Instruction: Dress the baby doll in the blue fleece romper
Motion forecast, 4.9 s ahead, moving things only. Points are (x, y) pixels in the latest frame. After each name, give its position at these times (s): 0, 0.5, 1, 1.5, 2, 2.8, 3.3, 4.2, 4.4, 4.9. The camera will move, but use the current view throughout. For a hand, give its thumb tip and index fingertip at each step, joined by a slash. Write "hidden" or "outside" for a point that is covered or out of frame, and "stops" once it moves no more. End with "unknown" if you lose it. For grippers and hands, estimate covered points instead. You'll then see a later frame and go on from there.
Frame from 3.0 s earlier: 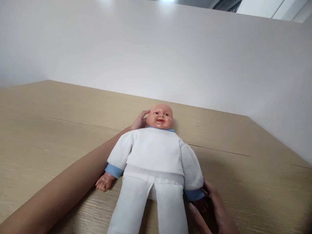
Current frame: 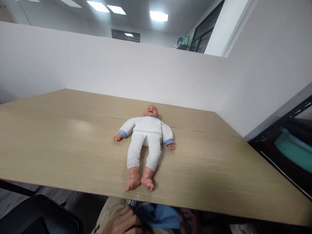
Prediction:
blue fleece romper: (157, 215) (155, 216) (162, 215) (157, 139) (155, 132) (155, 132) (151, 135) (153, 134) (154, 132) (153, 125)
left hand: outside (144, 218)/(147, 193) outside/(148, 192) (150, 132)/(151, 127) (154, 118)/(154, 116) (148, 122)/(152, 120) (145, 126)/(143, 124) (137, 131)/(139, 123) (140, 132)/(136, 129) (137, 134)/(137, 129)

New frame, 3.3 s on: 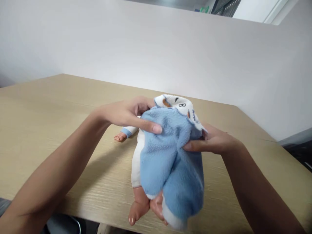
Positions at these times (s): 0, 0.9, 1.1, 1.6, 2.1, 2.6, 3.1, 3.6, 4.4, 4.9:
blue fleece romper: (173, 156) (176, 153) (178, 151) (175, 135) (168, 162) (154, 178) (155, 158) (149, 195) (148, 180) (150, 161)
left hand: (160, 138)/(155, 131) (146, 146)/(148, 127) (151, 147)/(143, 138) (146, 153)/(146, 138) (156, 174)/(166, 161) (148, 166)/(145, 156) (143, 151)/(144, 146) (141, 189)/(139, 179) (134, 179)/(135, 167) (134, 154)/(137, 146)
right hand: (182, 150)/(163, 130) (191, 156)/(169, 123) (185, 159)/(165, 142) (180, 139)/(167, 140) (169, 175)/(159, 150) (160, 173)/(158, 171) (158, 151)/(158, 150) (154, 189)/(161, 194) (155, 181)/(148, 166) (148, 174)/(145, 154)

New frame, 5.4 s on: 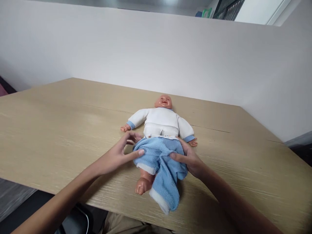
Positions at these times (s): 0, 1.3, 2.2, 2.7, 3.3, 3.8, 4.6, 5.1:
blue fleece romper: (161, 162) (165, 169) (171, 166) (168, 158) (169, 155) (170, 155) (167, 185) (167, 184)
left hand: (143, 149)/(143, 138) (165, 159)/(170, 153) (154, 173)/(171, 168) (159, 159)/(166, 155) (164, 162)/(165, 157) (177, 151)/(177, 148) (164, 178)/(176, 166) (161, 178)/(172, 160)
right hand: (169, 153)/(166, 137) (185, 173)/(179, 169) unknown

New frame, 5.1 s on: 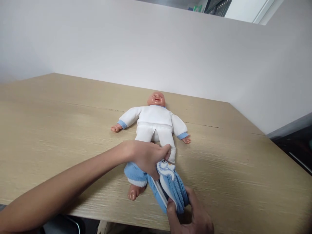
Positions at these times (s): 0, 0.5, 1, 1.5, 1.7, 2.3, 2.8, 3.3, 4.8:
blue fleece romper: (162, 183) (164, 182) (163, 179) (162, 161) (161, 160) (153, 157) (154, 154) (153, 147) (153, 143)
left hand: (155, 178)/(166, 159) (158, 179)/(168, 158) (161, 179)/(168, 156) (159, 169)/(167, 153) (158, 170)/(160, 154) (148, 149)/(144, 139) (133, 147)/(135, 145) (144, 126)/(139, 129) (144, 121)/(140, 124)
right hand: (173, 196)/(175, 192) (181, 194)/(181, 189) (178, 186)/(175, 182) (179, 167)/(177, 156) (179, 165)/(179, 161) (169, 151)/(171, 150) (172, 138)/(172, 143) (173, 131)/(174, 131) (169, 125)/(171, 128)

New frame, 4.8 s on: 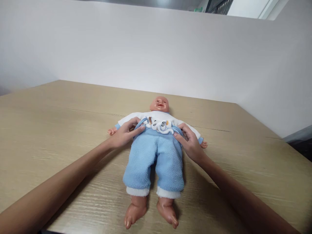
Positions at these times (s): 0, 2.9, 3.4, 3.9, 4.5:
left hand: (145, 127)/(141, 130) (142, 133)/(144, 127) (140, 131)/(145, 128) (135, 142)/(143, 127) (136, 142)/(134, 135)
right hand: (173, 131)/(175, 134) (179, 134)/(173, 134) (176, 134)/(171, 137) (172, 146)/(171, 139) (170, 145)/(170, 139)

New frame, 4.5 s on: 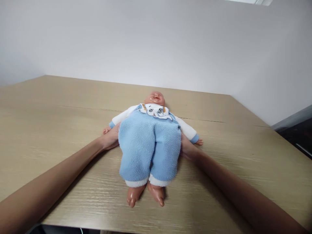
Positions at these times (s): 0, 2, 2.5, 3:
left hand: (133, 134)/(131, 128) (132, 130)/(134, 129) (133, 123)/(128, 129) (131, 122)/(135, 120)

